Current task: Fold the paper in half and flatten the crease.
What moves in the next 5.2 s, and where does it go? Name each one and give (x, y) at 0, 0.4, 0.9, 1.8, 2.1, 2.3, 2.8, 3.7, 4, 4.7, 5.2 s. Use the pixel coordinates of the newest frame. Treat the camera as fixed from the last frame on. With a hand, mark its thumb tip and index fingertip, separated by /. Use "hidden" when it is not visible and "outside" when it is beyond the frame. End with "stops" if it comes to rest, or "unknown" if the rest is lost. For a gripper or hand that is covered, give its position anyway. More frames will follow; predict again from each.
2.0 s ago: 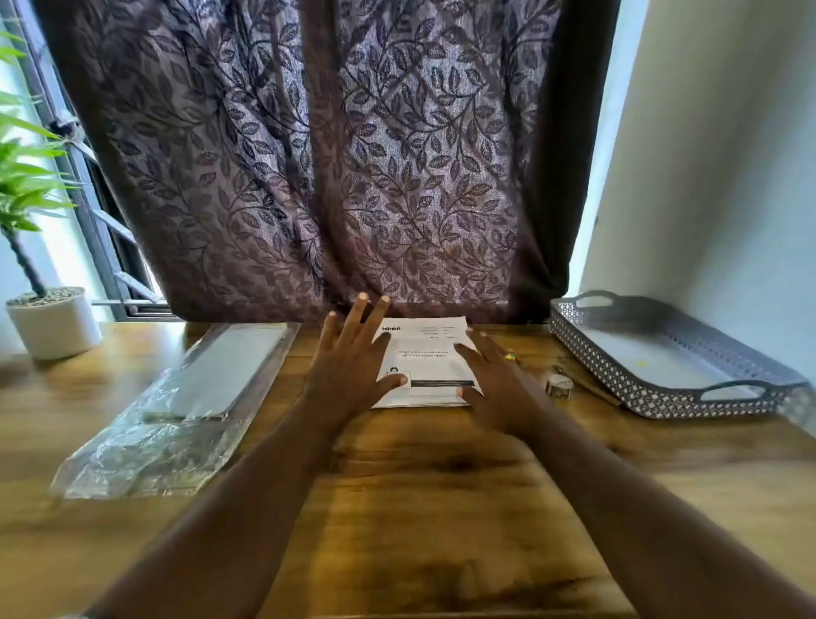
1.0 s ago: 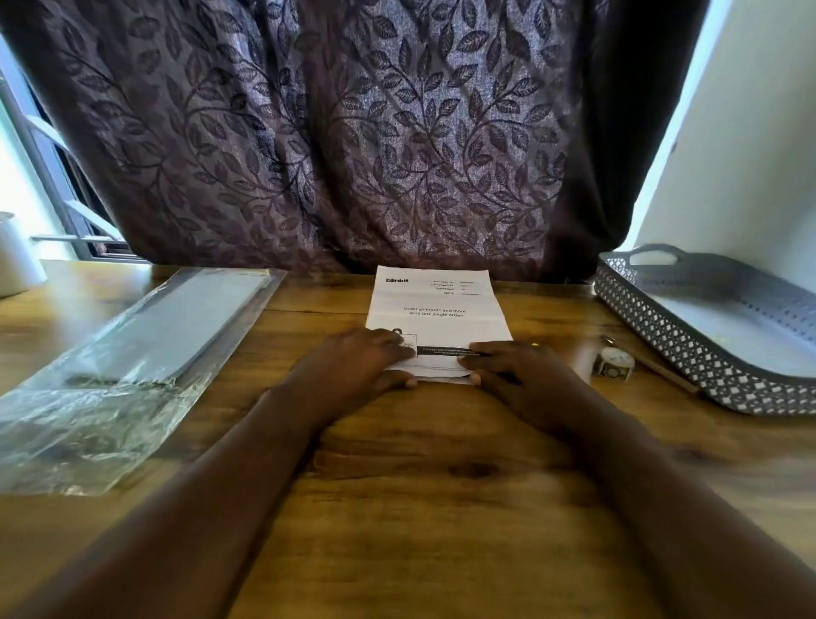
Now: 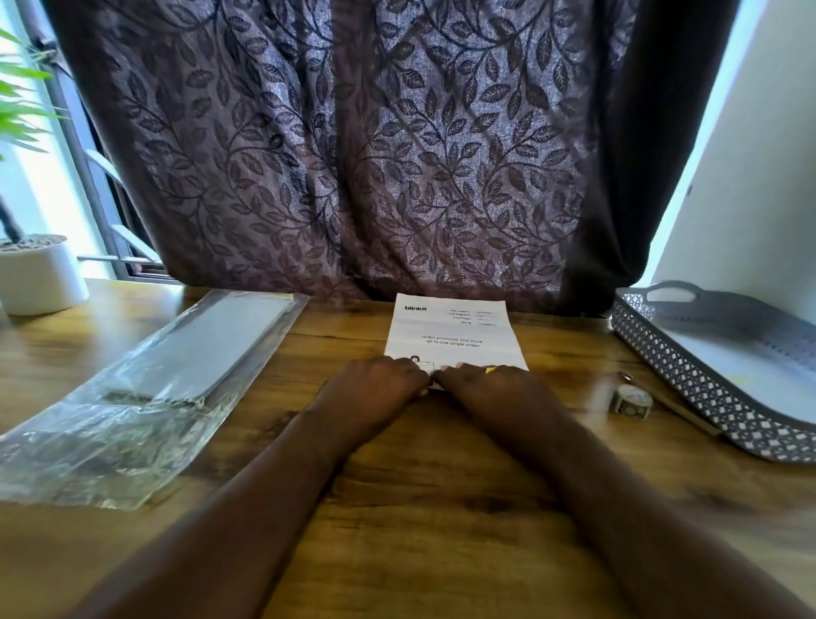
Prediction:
white Blinkit printed sheet: (453, 336) (452, 351) (457, 399) (474, 423) (468, 426) (465, 429) (466, 428) (466, 419) (470, 393) (472, 397) (470, 407)
stack of printed papers: (453, 345) (449, 367) (448, 446) (482, 447) (481, 438) (491, 527) stops
left hand: (426, 387)/(438, 368) (383, 351)/(391, 353) (383, 380)/(387, 374) (396, 357)/(385, 356) (407, 362)/(393, 342) (408, 366)/(393, 337) (408, 365)/(395, 336) (407, 361)/(389, 337) (388, 315)/(396, 303) (396, 327)/(401, 313) (404, 328)/(402, 320)
right hand: (461, 408)/(443, 381) (460, 409)/(437, 377) (481, 483)/(431, 436) (545, 360)/(545, 365) (536, 350)/(542, 361) (530, 353)/(537, 358) (519, 357)/(532, 354) (517, 355)/(515, 341) (541, 331)/(529, 320) (546, 331)/(527, 318) (523, 345)/(521, 328)

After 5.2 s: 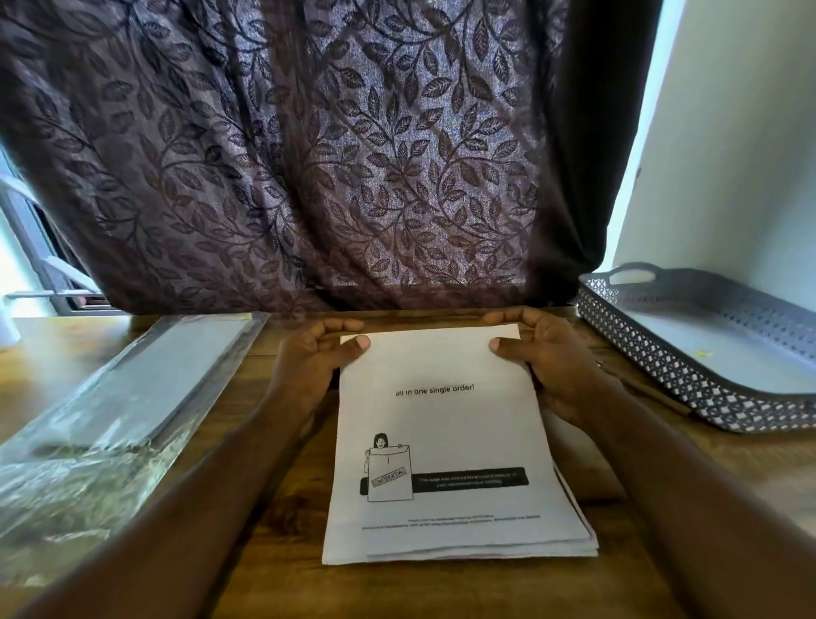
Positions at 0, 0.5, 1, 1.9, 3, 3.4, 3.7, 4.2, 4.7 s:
white Blinkit printed sheet: (441, 415) (448, 430) (448, 432) (413, 423) (434, 409) (440, 404) (447, 383) (457, 378) (439, 395)
left hand: (365, 340)/(363, 331) (400, 349)/(405, 346) (381, 344)/(391, 345) (400, 337)/(404, 319) (353, 332)/(355, 337) (350, 326)/(351, 335) (372, 334)/(367, 330) (355, 337)/(371, 332) (373, 348)/(377, 340)
right hand: (490, 345)/(486, 327) (436, 342)/(435, 335) (468, 345)/(467, 347) (457, 330)/(459, 331) (499, 336)/(503, 338) (498, 350)/(490, 340) (509, 339)/(500, 330) (523, 341)/(512, 344) (497, 349)/(493, 340)

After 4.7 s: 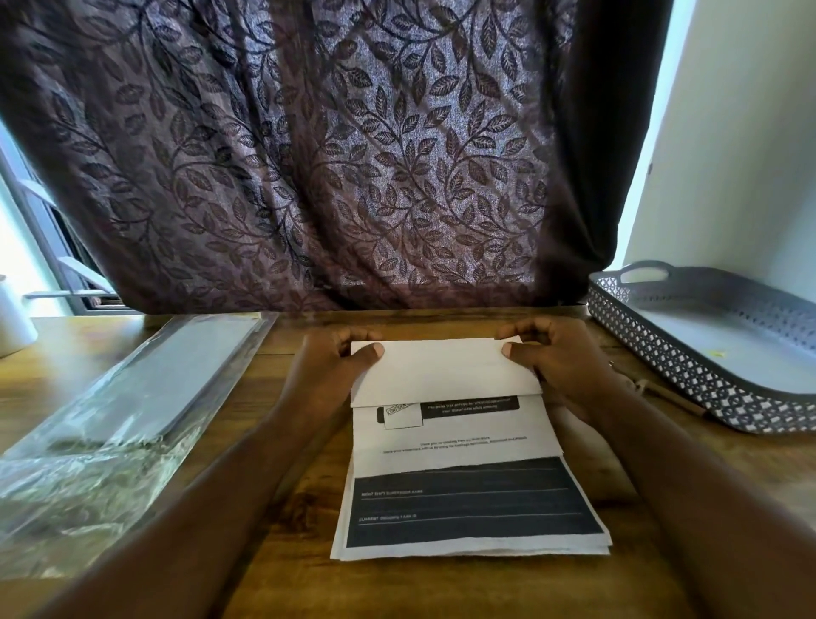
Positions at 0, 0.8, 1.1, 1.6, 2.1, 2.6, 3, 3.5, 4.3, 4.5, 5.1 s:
white Blinkit printed sheet: (446, 393) (447, 409) (440, 400) (431, 397) (423, 384) (423, 389) (436, 381) (440, 378) (441, 355) (427, 325) (442, 335)
left hand: (379, 346)/(384, 338) (406, 354)/(409, 347) (387, 346)/(391, 345) (373, 346)/(375, 345) (402, 333)/(403, 315) (402, 340)/(407, 344) (378, 334)/(379, 334) (366, 331)/(362, 339) (375, 347)/(383, 336) (360, 340)/(370, 326) (382, 342)/(386, 336)
right hand: (505, 348)/(500, 339) (445, 348)/(443, 356) (484, 347)/(480, 352) (501, 352)/(488, 355) (459, 338)/(461, 339) (470, 339)/(469, 340) (507, 329)/(508, 334) (510, 326)/(510, 329) (526, 314)/(513, 329) (511, 350)/(497, 320) (509, 335)/(502, 321)

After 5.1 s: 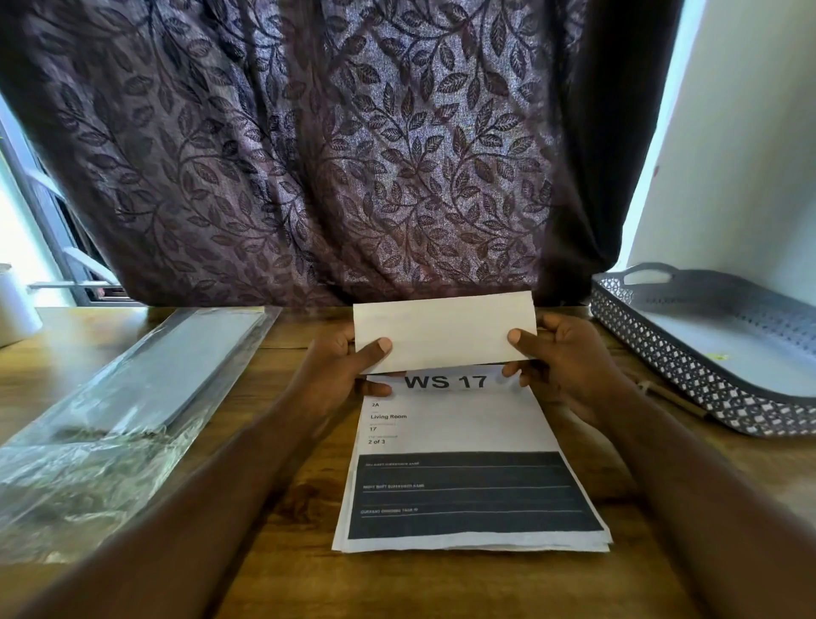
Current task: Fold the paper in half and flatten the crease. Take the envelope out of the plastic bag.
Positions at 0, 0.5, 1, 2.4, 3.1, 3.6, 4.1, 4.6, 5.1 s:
white Blinkit printed sheet: (445, 332) (491, 307) (489, 307) (368, 321) (405, 312) (435, 317) (437, 336) (447, 381) (449, 393)
left hand: (385, 337)/(390, 332) (421, 336)/(425, 317) (418, 336)/(419, 314) (424, 339)/(429, 326) (345, 301)/(363, 302) (317, 292)/(352, 303) (360, 322)/(366, 318) (381, 356)/(375, 335) (382, 357)/(371, 360)
right hand: (512, 334)/(505, 319) (449, 337)/(442, 315) (490, 312)/(492, 291) (440, 345)/(430, 354) (468, 338)/(458, 334) (494, 339)/(484, 336) (511, 322)/(491, 343) (501, 365)/(513, 358) (506, 366)/(506, 361)

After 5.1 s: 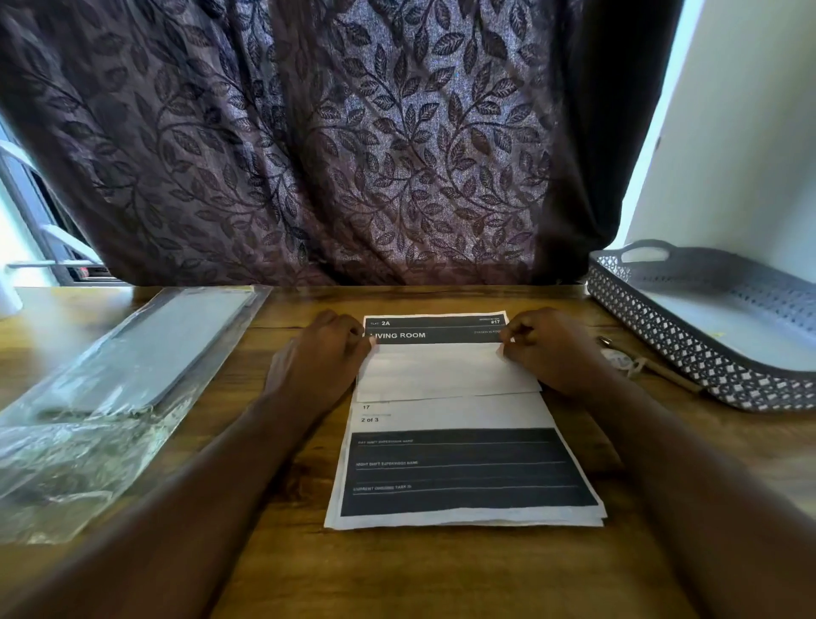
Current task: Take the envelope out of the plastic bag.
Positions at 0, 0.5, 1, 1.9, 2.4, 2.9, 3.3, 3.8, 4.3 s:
white Blinkit printed sheet: (444, 370) (401, 377) (417, 379) stops
white envelope: (157, 347) (157, 347) (157, 347) (157, 347) (141, 341) (99, 356) outside (35, 321) (241, 265)
left hand: (375, 335)/(363, 339) (381, 356)/(386, 347) (30, 436)/(64, 409) outside outside outside outside outside (124, 282)/(184, 305)
right hand: (502, 344)/(501, 338) (412, 338)/(415, 341) (89, 469)/(80, 453) (44, 459)/(59, 400) (55, 423)/(60, 406) outside outside outside (206, 175)/(212, 161)

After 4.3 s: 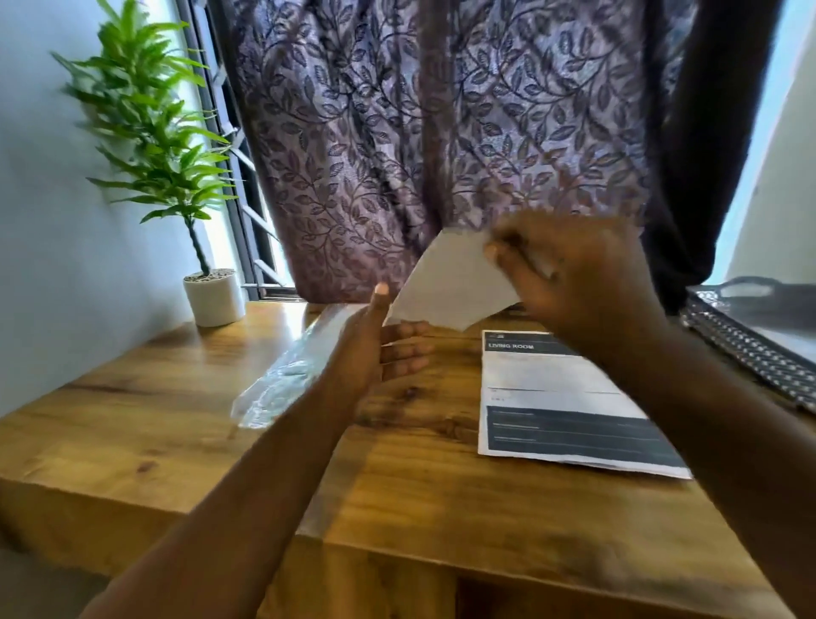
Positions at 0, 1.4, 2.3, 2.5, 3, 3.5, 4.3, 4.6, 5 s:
white envelope: (453, 281) (491, 376) (495, 389) (494, 389) (490, 392) (490, 382) (511, 354) stops
left hand: (390, 288)/(410, 303) (494, 319)/(489, 328) (525, 328)/(516, 342) (528, 330)/(517, 342) (527, 338)/(519, 347) (526, 321)/(514, 337) (527, 403)/(538, 301) (524, 397)/(541, 303) (541, 390)/(563, 315)
right hand: (496, 240)/(488, 233) (583, 331)/(573, 343) (585, 341)/(597, 340) (592, 327)/(587, 348) (565, 354)/(544, 362) (581, 346)/(553, 352) (603, 326)/(576, 329) (610, 317)/(568, 331) (624, 311)/(564, 325)

